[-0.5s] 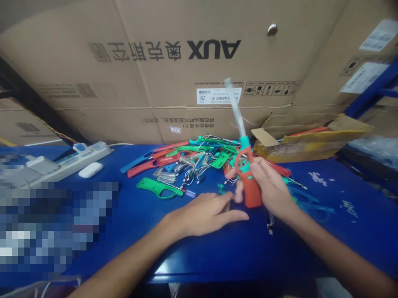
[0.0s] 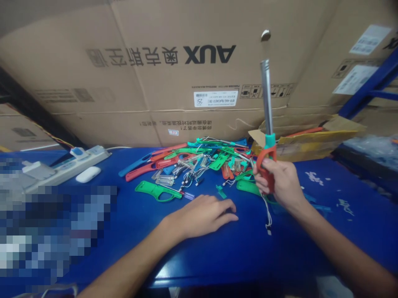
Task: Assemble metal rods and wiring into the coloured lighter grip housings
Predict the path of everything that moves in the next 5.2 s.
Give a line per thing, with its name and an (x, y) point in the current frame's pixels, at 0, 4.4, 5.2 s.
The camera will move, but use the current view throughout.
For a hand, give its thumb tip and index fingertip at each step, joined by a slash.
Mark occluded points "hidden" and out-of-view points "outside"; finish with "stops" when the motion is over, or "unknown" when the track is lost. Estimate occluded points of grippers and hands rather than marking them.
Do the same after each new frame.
left hand: (237, 219)/(235, 214) (218, 201)/(223, 202) (195, 165)/(202, 158)
right hand: (257, 157)/(254, 174) (268, 169)/(269, 147) (241, 164)/(234, 159)

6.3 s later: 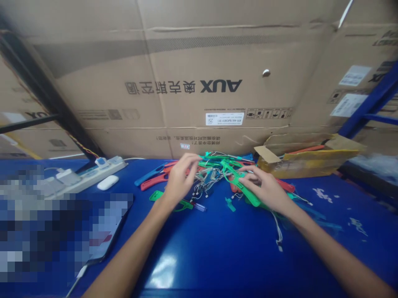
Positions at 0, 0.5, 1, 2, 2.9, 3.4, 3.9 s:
green lighter housing half: (247, 190) (232, 219) stops
left hand: (198, 164)/(205, 163) (201, 173)/(206, 174) (196, 169)/(198, 171) (196, 177)/(195, 171) (204, 177)/(207, 175) (204, 180)/(205, 180) (193, 164)/(192, 164)
right hand: (239, 178)/(237, 174) (229, 211)/(225, 201) (226, 229)/(212, 212) (235, 202)/(233, 203) (229, 207)/(226, 208) stops

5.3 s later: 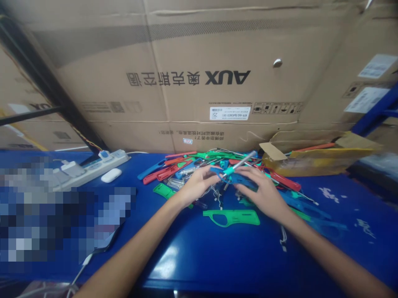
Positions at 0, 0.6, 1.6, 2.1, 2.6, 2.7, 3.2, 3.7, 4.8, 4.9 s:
metal rod with teal collar and wires: (231, 170) (232, 168) (246, 180) (254, 175) (255, 175) (256, 174) (262, 169) (265, 168) (263, 178) (262, 180)
blue lighter housing half: (239, 178) (242, 177) hidden hidden hidden hidden (253, 197) stops
left hand: (227, 178)/(226, 172) (227, 181)/(224, 171) (235, 194)/(240, 178) (227, 177)/(230, 180) (242, 207)/(247, 195) (241, 203)/(243, 181) (221, 175)/(219, 166) (221, 178)/(224, 156) (230, 187)/(234, 180) (230, 185)/(232, 179)
right hand: (236, 184)/(232, 174) (236, 178)/(234, 186) (233, 183)/(233, 191) (238, 176)/(241, 189) (239, 174)/(237, 186) (242, 173)/(238, 184) (252, 165)/(246, 174) (252, 166)/(248, 173) (241, 179)/(235, 177) (239, 182)/(233, 180)

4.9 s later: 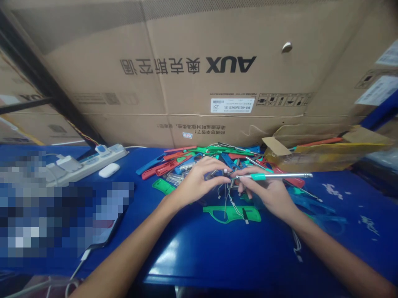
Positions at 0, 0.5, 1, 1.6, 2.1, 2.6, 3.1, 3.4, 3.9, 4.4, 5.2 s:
metal rod with teal collar and wires: (265, 176) (277, 165) (288, 156) (244, 158) (222, 183) (220, 202) (233, 186) (229, 183) (221, 182) (227, 183) (226, 181)
left hand: (231, 182)/(233, 175) (197, 163)/(200, 162) (199, 159)/(200, 148) (229, 190)/(220, 194) (210, 171)/(209, 173) (199, 161)/(196, 160) (241, 194)/(238, 183) (229, 187)/(234, 181) (223, 187)/(226, 186) (231, 191)/(227, 186) (231, 184)/(232, 181)
right hand: (240, 178)/(234, 176) (255, 168)/(250, 168) (269, 156)/(262, 165) (243, 172)/(235, 173) (236, 190)/(228, 185) (232, 204)/(230, 209) (238, 187)/(233, 188) (241, 185)/(241, 185) (240, 186)/(240, 186) (241, 185)/(241, 186) (242, 184)/(240, 164)

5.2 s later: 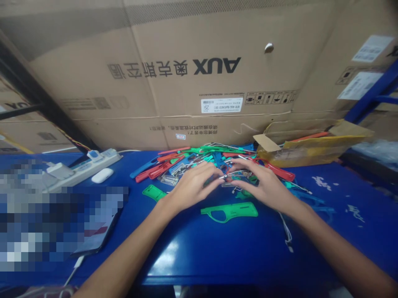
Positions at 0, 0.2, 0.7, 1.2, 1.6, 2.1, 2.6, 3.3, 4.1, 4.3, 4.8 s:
metal rod with teal collar and wires: (218, 179) (216, 178) (197, 206) (192, 215) (191, 216) (189, 215) (195, 219) (193, 222) stops
left hand: (222, 181)/(223, 178) (219, 181)/(219, 179) (205, 210)/(210, 208) (204, 216)/(209, 214) (202, 217)/(207, 214) (203, 214)/(206, 212) (205, 218)/(210, 215) (207, 222)/(208, 221) (206, 222)/(210, 220) (207, 223)/(209, 221) (205, 221)/(208, 221)
right hand: (234, 181)/(230, 161) (239, 174)/(235, 163) (232, 214)/(232, 212) (237, 218)/(234, 213) (238, 216)/(236, 210) (240, 218)/(236, 220) (244, 215)/(240, 216) (244, 216)/(241, 217) (242, 221)/(240, 222) stops

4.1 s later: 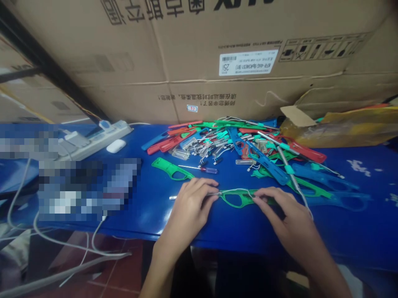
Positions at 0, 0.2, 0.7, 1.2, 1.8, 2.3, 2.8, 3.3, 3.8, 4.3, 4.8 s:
right hand: (257, 198)/(254, 199) (258, 198)/(254, 198) (258, 198)/(254, 200) (257, 199)/(255, 200) (257, 200)/(253, 204) (257, 199)/(252, 205) (256, 198)/(250, 204) (254, 210)/(244, 207) (259, 188)/(256, 192) (252, 195)/(257, 204) (252, 194)/(254, 203)

